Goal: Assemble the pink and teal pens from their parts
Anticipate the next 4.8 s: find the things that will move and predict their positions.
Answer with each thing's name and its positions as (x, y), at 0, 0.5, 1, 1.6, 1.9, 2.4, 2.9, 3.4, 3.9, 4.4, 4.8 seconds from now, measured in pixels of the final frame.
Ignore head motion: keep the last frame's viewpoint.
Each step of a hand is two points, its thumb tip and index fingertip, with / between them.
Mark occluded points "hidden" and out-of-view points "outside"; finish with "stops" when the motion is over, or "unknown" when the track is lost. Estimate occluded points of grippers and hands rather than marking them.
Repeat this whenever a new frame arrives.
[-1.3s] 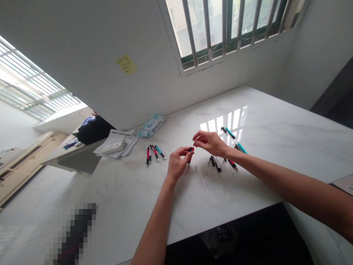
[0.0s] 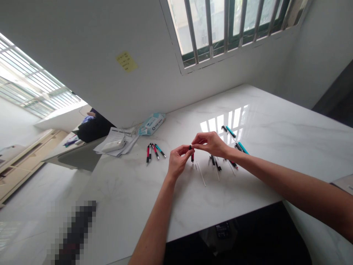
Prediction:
pink pen barrel: (192, 155) (183, 149) (183, 150) (182, 150) (184, 149) (187, 151) (187, 151) (181, 154) (189, 159) stops
black pen grip: (190, 147) (179, 143) (178, 143) (181, 144) (186, 147) (188, 148) (184, 145) (181, 145) (189, 149) (191, 151) (192, 149)
white ink refill: (201, 174) (201, 174) (197, 181) (188, 144) (195, 146) (195, 138) (185, 139) (183, 138) (192, 143) (193, 144) (196, 143)
small metal spring: (196, 167) (196, 167) (196, 167) (196, 167) (196, 167) (196, 167) (196, 167) (194, 164) (198, 136) (196, 137) hidden
left hand: (195, 150)/(194, 149) (185, 144)/(183, 142) (184, 144)/(182, 142) (185, 145)/(183, 143) (188, 147)/(188, 145) (192, 149)/(192, 148) (188, 146)/(188, 144) (186, 146)/(185, 145) (193, 152)/(193, 151) (195, 153)/(195, 153) (196, 153)/(197, 152)
right hand: (192, 147)/(194, 147) (196, 156)/(193, 158) (200, 171)/(201, 175) (197, 145)/(191, 151) (197, 142)/(192, 143) (195, 138)/(193, 140) (194, 155)/(191, 151) (197, 162)/(196, 166) (198, 134)/(199, 132) (197, 138)/(196, 133) (194, 149)/(194, 145)

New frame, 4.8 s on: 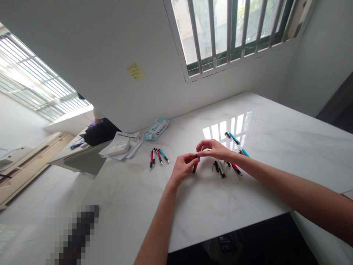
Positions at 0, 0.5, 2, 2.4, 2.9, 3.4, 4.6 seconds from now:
pink pen barrel: (195, 166) (194, 163) (187, 157) (186, 157) (187, 158) (189, 158) (190, 158)
black pen grip: (197, 155) (200, 142) (204, 142) (202, 145) (202, 147) (197, 153) (197, 154)
left hand: (201, 159)/(201, 158) (200, 159)/(198, 155) (191, 156)/(192, 154) (191, 156)/(193, 154) (191, 156)/(193, 155) (194, 157)/(195, 155) (194, 158)/(195, 156)
right hand: (198, 155)/(198, 151) (204, 139)/(204, 138) (206, 142)/(206, 140) (206, 144)/(205, 143) (205, 145)/(204, 144) (200, 152)/(199, 153) (201, 154)/(202, 154)

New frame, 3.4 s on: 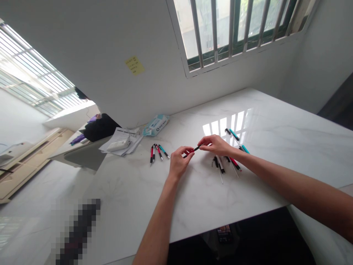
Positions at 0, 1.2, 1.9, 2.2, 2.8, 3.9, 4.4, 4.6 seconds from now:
pink pen barrel: (189, 153) (189, 154) (189, 154) (190, 154) (191, 153) (167, 149) (168, 153) (166, 154)
black pen grip: (196, 149) (197, 150) (197, 150) (197, 150) (197, 152) (174, 152) (170, 156) (170, 156)
left hand: (194, 153)/(194, 151) (194, 153)/(195, 152) (194, 153)/(195, 151) (194, 153)/(195, 151) (192, 153)/(196, 150) (168, 154)/(173, 150) (170, 154)/(173, 153) (168, 154)/(170, 154)
right hand: (200, 148)/(199, 148) (200, 150)/(202, 149) (201, 150)/(201, 150) (202, 150)/(201, 150) (202, 153)/(200, 151) (205, 146)/(203, 148) (212, 162)/(206, 153) (216, 165)/(208, 155)

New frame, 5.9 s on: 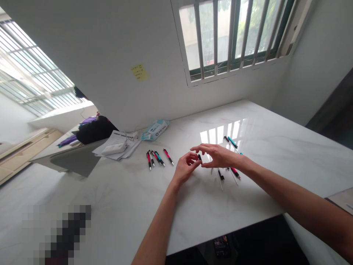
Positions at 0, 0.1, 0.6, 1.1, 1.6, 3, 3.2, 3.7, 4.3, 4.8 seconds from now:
black pen grip: (200, 158) (199, 157) (196, 156) (195, 152) (194, 152) (195, 154) (195, 154) (194, 153) (187, 152) (192, 153)
grey and black pen barrel: (221, 174) (221, 174) (221, 174) (221, 174) (221, 174) (221, 174) (221, 174) (221, 174) (217, 169) (200, 161)
left hand: (202, 160)/(198, 158) (201, 161)/(198, 158) (197, 160)/(196, 155) (197, 158)/(196, 156) (196, 157)/(195, 156) (197, 158)/(194, 155) (196, 157)/(193, 154) (193, 151)/(195, 150) (195, 154)/(194, 150) (199, 156)/(201, 154)
right hand: (203, 164)/(192, 153) (205, 164)/(193, 151) (210, 163)/(206, 162) (201, 154)/(200, 151) (200, 152)/(200, 150) (201, 156)/(202, 158) (202, 156)/(202, 155) (200, 159)/(201, 161) (221, 175)/(210, 160) (205, 167)/(193, 149)

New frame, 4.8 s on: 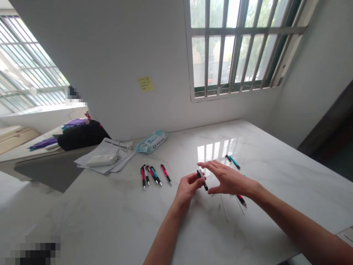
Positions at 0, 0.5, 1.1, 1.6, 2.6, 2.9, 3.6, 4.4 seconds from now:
black pen grip: (199, 174) (188, 171) (187, 172) (194, 176) stops
grey and black pen barrel: (204, 182) (193, 178) stops
white ink refill: (225, 210) (225, 210) (225, 210) (225, 210) (225, 210) (215, 218) (216, 167) (197, 164)
left hand: (205, 178)/(205, 174) (194, 174)/(192, 170) (193, 176)/(193, 172) (199, 178)/(200, 177) (197, 177)/(198, 176) stops
right hand: (210, 191)/(199, 169) (218, 207)/(213, 210) (203, 176)/(200, 181) (201, 172)/(201, 175) (213, 194)/(217, 200) (211, 211)/(218, 215) (211, 167)/(206, 167) (213, 198)/(208, 198)

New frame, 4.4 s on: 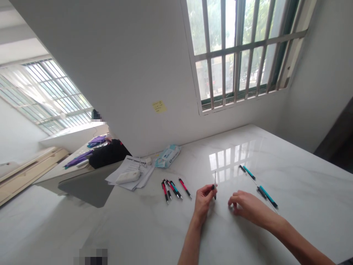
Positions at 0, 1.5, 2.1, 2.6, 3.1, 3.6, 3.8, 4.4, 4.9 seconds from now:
black pen grip: (213, 188) (206, 183) (215, 188) (215, 187) (215, 187) (215, 188) (215, 187) (217, 187) (228, 164)
white ink refill: (215, 177) (207, 173) (219, 178) (219, 178) (220, 178) (220, 178) (220, 178) (221, 180) (216, 178)
small metal spring: (231, 207) (219, 187) (225, 167) (224, 168) (225, 168) (224, 169) (224, 169) hidden hidden
left hand: (217, 189)/(217, 186) (210, 186)/(211, 182) (219, 191)/(219, 188) (219, 190)/(219, 188) (219, 191)/(219, 188) (220, 191)/(219, 188) (220, 191)/(220, 188) (222, 192)/(221, 191) (217, 189)/(215, 185)
right hand: (234, 209)/(229, 209) (223, 191)/(222, 193) (225, 169)/(225, 169) (225, 170)/(223, 170) (226, 169)/(224, 169) (224, 171)/(223, 172) (225, 170)/(224, 170) (218, 190)/(217, 188) (231, 163)/(226, 160)

